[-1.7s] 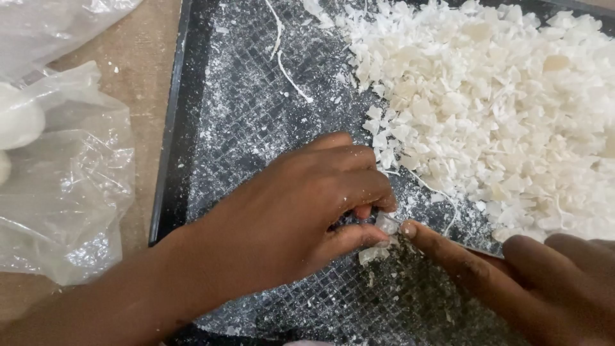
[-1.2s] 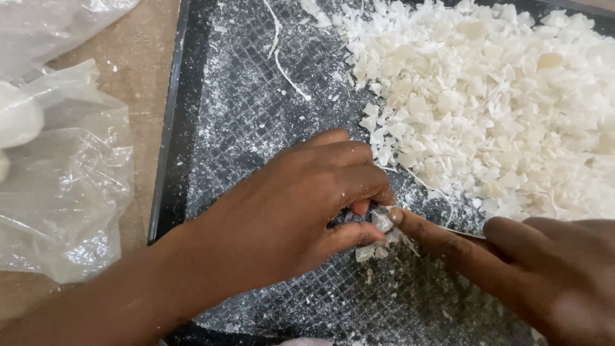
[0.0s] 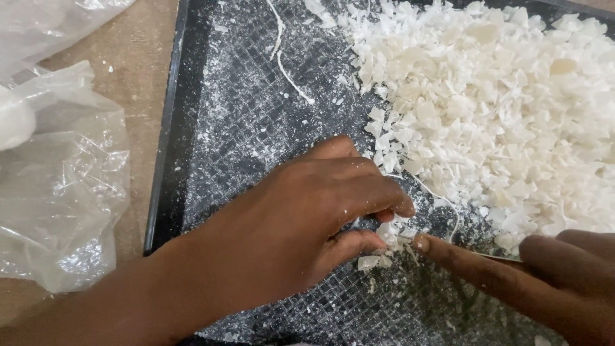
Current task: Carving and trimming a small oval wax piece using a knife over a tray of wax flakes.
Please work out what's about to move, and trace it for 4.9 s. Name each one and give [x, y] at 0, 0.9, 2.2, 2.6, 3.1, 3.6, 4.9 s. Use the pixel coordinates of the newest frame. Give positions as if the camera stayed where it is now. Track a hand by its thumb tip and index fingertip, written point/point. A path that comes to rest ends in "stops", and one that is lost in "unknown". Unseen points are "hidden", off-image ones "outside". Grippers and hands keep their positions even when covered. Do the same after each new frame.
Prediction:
knife with blue handle: [504, 259] [515, 269] [522, 274] [513, 271] [498, 272] [490, 264] [526, 251]
small broken wax fragment: [390, 233] [391, 236] [392, 238] [394, 241] [391, 229] [389, 222] [389, 220]
left hand: [384, 261]/[408, 218] [383, 264]/[404, 226] [385, 258]/[395, 240] [385, 258]/[381, 244] [379, 240]/[374, 232] [381, 236]/[378, 224] [383, 243]/[397, 214]
right hand: outside/[443, 256] outside/[434, 252] outside/[435, 256] outside/[447, 269] [454, 335]/[423, 249] [454, 338]/[411, 246] [488, 343]/[440, 226]

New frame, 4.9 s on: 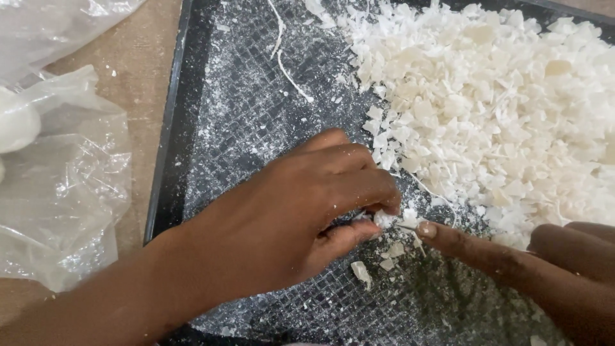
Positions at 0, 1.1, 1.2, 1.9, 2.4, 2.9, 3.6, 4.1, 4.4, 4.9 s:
knife with blue handle: [524, 253] [514, 253] [512, 254] [489, 259] [468, 245] [529, 254] [498, 269] [517, 245] [585, 202] outside
small broken wax fragment: [384, 220] [386, 223] [385, 223] [380, 222] [370, 212] [382, 220] hidden hidden hidden hidden
left hand: [378, 243]/[393, 214] [381, 250]/[392, 221] [380, 249]/[388, 224] [367, 237]/[372, 219] [365, 236]/[366, 216] [380, 251]/[382, 216] [404, 161]/[407, 142] [413, 168]/[417, 145] [413, 166]/[421, 146] [409, 184]/[424, 174]
right hand: [486, 345]/[438, 228] outside/[436, 236] outside/[445, 248] [455, 344]/[422, 250] [442, 334]/[410, 237] [480, 344]/[452, 235] outside/[425, 258] [512, 264]/[436, 240] [555, 225]/[460, 179] outside

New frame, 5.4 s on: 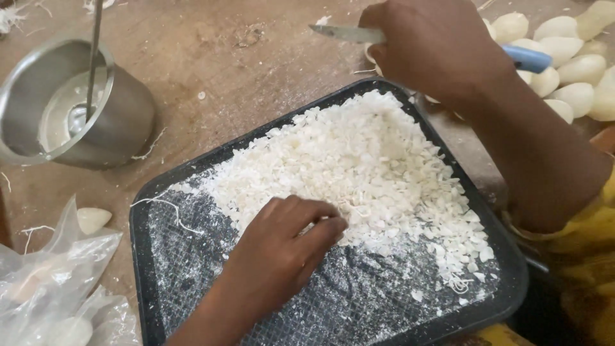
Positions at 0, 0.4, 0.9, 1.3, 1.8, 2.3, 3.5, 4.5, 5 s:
knife with blue handle: [428, 45] [400, 38] [384, 38] [329, 103] [302, 263] [326, 194] [346, 232] [302, 195] [340, 227]
hollow oval wax piece: hidden [367, 56] [359, 58] [288, 121] [255, 266] [197, 274] [162, 250] [204, 263] [232, 265]
left hand: [336, 241]/[340, 226] [378, 179]/[379, 166] [268, 205]/[273, 189] [217, 230]/[222, 205] [248, 304]/[252, 247] [197, 302]/[210, 231] [173, 261]/[154, 234] [216, 288]/[203, 242] [238, 288]/[230, 248]
right hand: [373, 53]/[373, 42] [379, 46]/[358, 29] [358, 51]/[357, 35] [296, 122]/[292, 97] [281, 265]/[257, 252] [303, 231]/[286, 205] [356, 267]/[322, 268] [307, 208]/[268, 194] [359, 240]/[307, 238]

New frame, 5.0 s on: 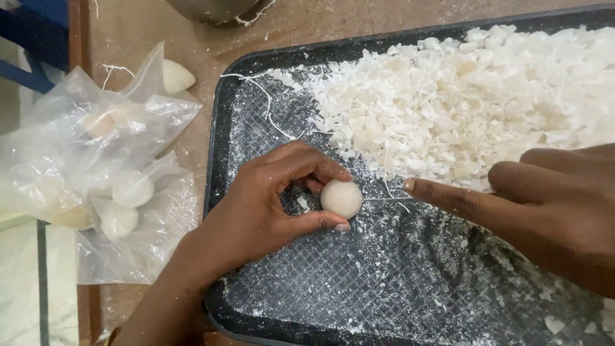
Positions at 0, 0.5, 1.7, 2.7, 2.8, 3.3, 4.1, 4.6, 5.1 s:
knife with blue handle: [471, 199] [466, 204] [466, 220] [464, 215] [472, 202] [454, 204] [578, 269] [582, 125] [558, 126]
hollow oval wax piece: [341, 199] [342, 200] [350, 208] [362, 219] [361, 218] [351, 209] [337, 217] [385, 123] [382, 131]
left hand: [348, 229]/[348, 181] [351, 233]/[343, 193] [364, 241]/[350, 201] [375, 250]/[363, 199] [374, 253]/[365, 199] [377, 239]/[373, 186] [333, 220]/[335, 174] [385, 123]/[395, 75] [382, 131]/[390, 90]
right hand: [490, 222]/[420, 195] [476, 234]/[413, 215] [464, 270]/[424, 228] [458, 245]/[418, 202] [453, 241]/[422, 185] [475, 228]/[424, 200] outside [476, 161]/[455, 123] [494, 170]/[462, 121]

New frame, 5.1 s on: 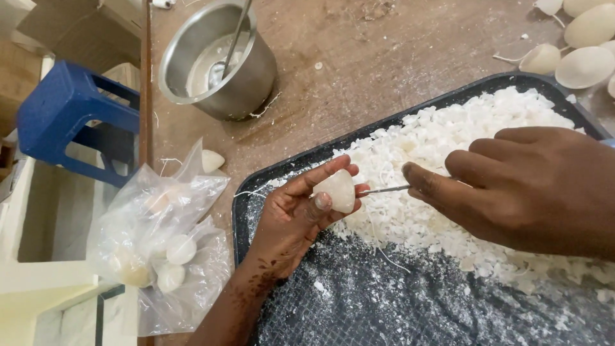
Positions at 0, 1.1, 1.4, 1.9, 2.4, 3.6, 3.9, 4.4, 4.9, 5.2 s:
knife with blue handle: [480, 173] [465, 207] [473, 195] [466, 195] [455, 210] [463, 225] [463, 217] [466, 212] [461, 233] [462, 226]
hollow oval wax piece: [335, 191] [348, 213] [345, 203] [348, 220] [352, 210] [357, 214] [353, 210] [349, 234] [351, 233] [353, 223]
left hand: [326, 193]/[345, 160] [364, 238]/[362, 189] [367, 244]/[351, 161] [331, 203]/[369, 216] [337, 215]/[371, 186] [365, 235]/[370, 202] [376, 244]/[363, 180] [342, 217]/[370, 232] [350, 233]/[369, 210] [367, 244]/[368, 199]
right hand: [441, 212]/[409, 176] [427, 224]/[429, 229] [412, 229]/[403, 208] [457, 229]/[406, 204] [425, 232]/[422, 224] [422, 229]/[433, 246] [423, 239]/[420, 231] [451, 228]/[416, 211] [423, 251]/[440, 259] [417, 241]/[431, 251]

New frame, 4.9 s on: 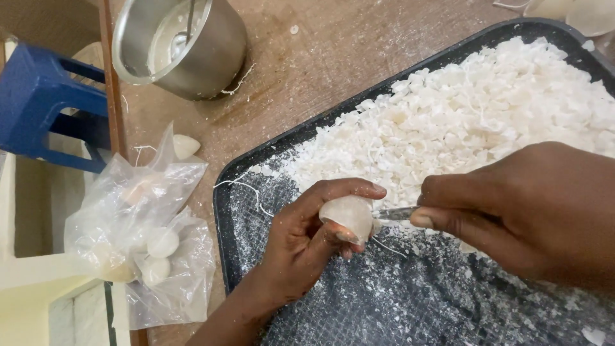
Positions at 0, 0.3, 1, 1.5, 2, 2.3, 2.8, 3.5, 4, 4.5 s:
knife with blue handle: [476, 210] [477, 200] [486, 180] [479, 201] [483, 181] [475, 205] [477, 205] [479, 195] [480, 208] [488, 175]
left hand: [346, 220]/[368, 191] [366, 232]/[366, 179] [361, 235]/[366, 187] [371, 252]/[354, 157] [348, 213]/[368, 210] [355, 235]/[354, 194] [370, 250]/[351, 192] [360, 243]/[378, 204] [365, 226]/[375, 181] [362, 229]/[371, 184]
right hand: [432, 232]/[451, 238] [425, 220]/[440, 229] [441, 231]/[438, 206] [434, 224]/[444, 227] [460, 206]/[425, 185] [430, 242]/[428, 219] [418, 224]/[445, 235] [446, 235]/[448, 216] [424, 225]/[458, 237] [440, 233]/[448, 198]

